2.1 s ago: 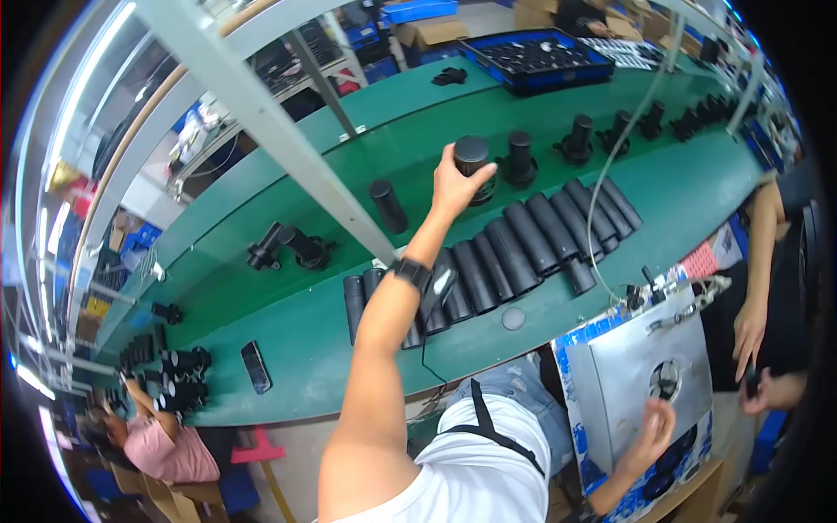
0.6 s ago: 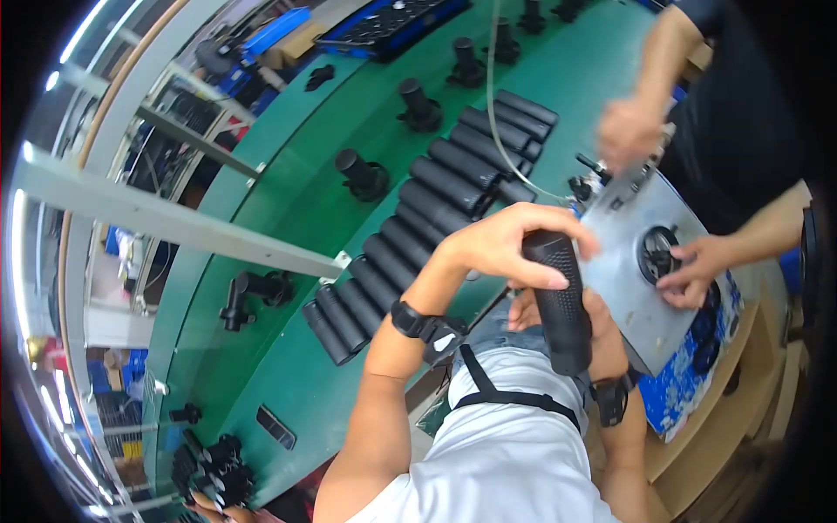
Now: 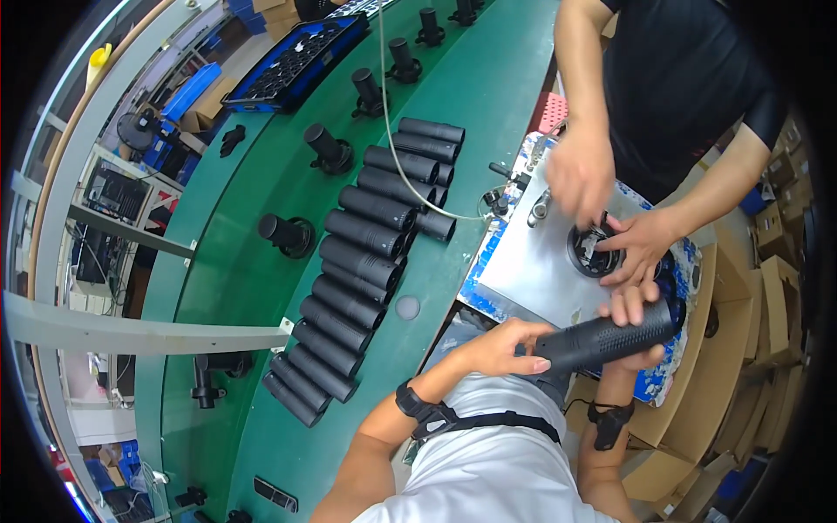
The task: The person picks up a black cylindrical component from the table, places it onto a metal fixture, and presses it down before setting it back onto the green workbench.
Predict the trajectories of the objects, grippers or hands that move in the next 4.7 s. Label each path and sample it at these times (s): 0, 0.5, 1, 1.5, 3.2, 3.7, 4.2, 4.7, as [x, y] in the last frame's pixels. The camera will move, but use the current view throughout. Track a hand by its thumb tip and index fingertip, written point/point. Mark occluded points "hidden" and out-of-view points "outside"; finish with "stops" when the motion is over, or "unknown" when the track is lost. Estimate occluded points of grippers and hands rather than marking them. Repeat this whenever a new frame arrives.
black cylindrical housing: [604, 337] [650, 315] [624, 235] [605, 238] [636, 226] [236, 249] [256, 260] [269, 240]
left hand: [549, 365]/[559, 339] [570, 307]/[568, 302] [567, 300]/[566, 298] [565, 304]/[566, 301] [553, 189]/[545, 132] [249, 231]/[223, 240] [253, 245]/[233, 246] [352, 249]/[311, 252]
right hand: [653, 356]/[648, 295] [678, 344]/[692, 289] [636, 225]/[640, 196] [596, 220]/[618, 207] [674, 257]/[682, 185] [606, 312]/[603, 304] [597, 305]/[597, 302] [594, 306]/[594, 303]

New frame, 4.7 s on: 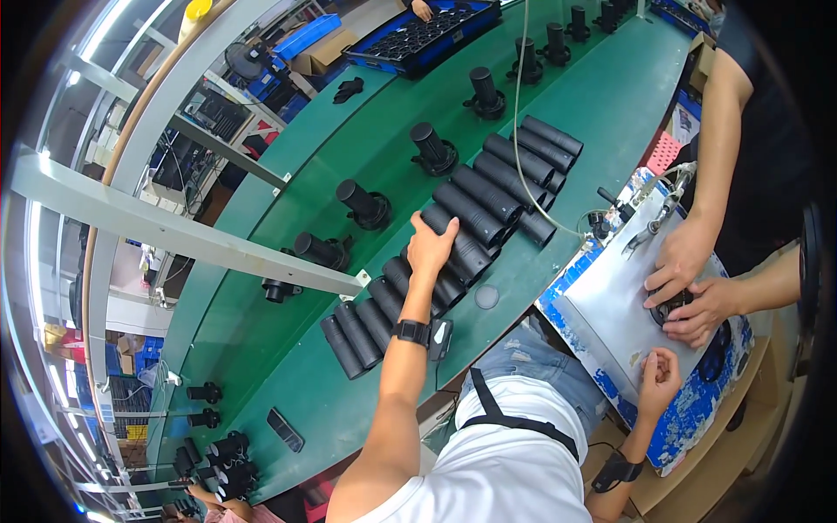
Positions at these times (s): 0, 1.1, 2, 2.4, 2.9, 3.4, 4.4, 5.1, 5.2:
black cylindrical housing: [455, 242] [674, 382] [686, 301] [693, 300] [695, 300] [693, 297] [342, 218] [329, 232] [334, 228]
left hand: [457, 223]/[415, 214] [627, 388]/[648, 343] [632, 344]/[638, 337] [637, 347]/[643, 335] [637, 337]/[642, 331] [610, 200]/[607, 197] [354, 217]/[323, 212] [330, 231]/[303, 226] [337, 225]/[311, 217]
right hand: [654, 356]/[655, 353] [720, 410]/[725, 366] [676, 304]/[696, 277] [692, 276]/[710, 274] [693, 277]/[707, 268] [691, 281]/[704, 270] [632, 342]/[634, 323] [633, 335]/[634, 330] [633, 337]/[634, 332]

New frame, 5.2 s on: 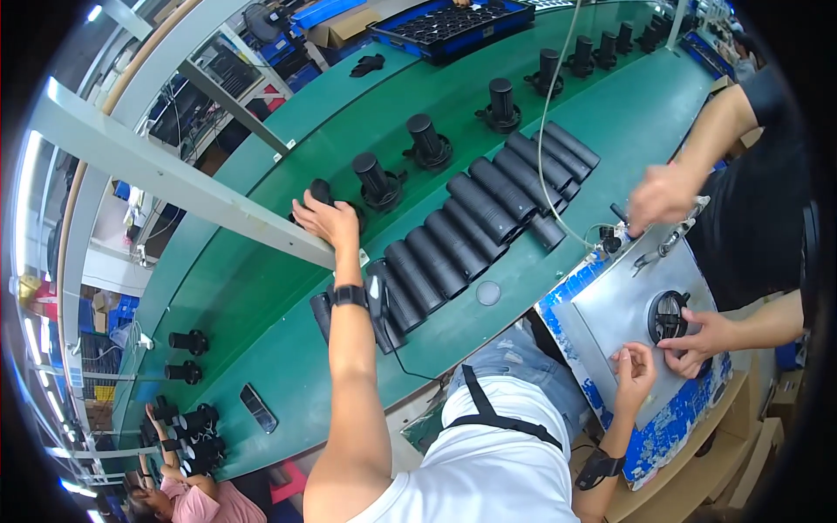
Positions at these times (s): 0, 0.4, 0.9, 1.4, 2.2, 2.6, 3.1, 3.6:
black cylindrical housing: [481, 209] [484, 209] [570, 306] [651, 388] [688, 303] [684, 315] stops
left hand: [337, 202]/[312, 190] [490, 192]/[439, 179] [564, 284]/[578, 303] [626, 351]/[632, 384] [624, 330]/[628, 327] [622, 333]/[625, 330] [623, 322]/[628, 320] [621, 210]/[604, 213]
right hand: [625, 352]/[626, 347] [617, 348]/[618, 345] [640, 348]/[637, 321] [693, 420]/[700, 365] [684, 290]/[700, 274] [684, 312]/[698, 290] [677, 313]/[693, 299] [681, 313]/[689, 298]

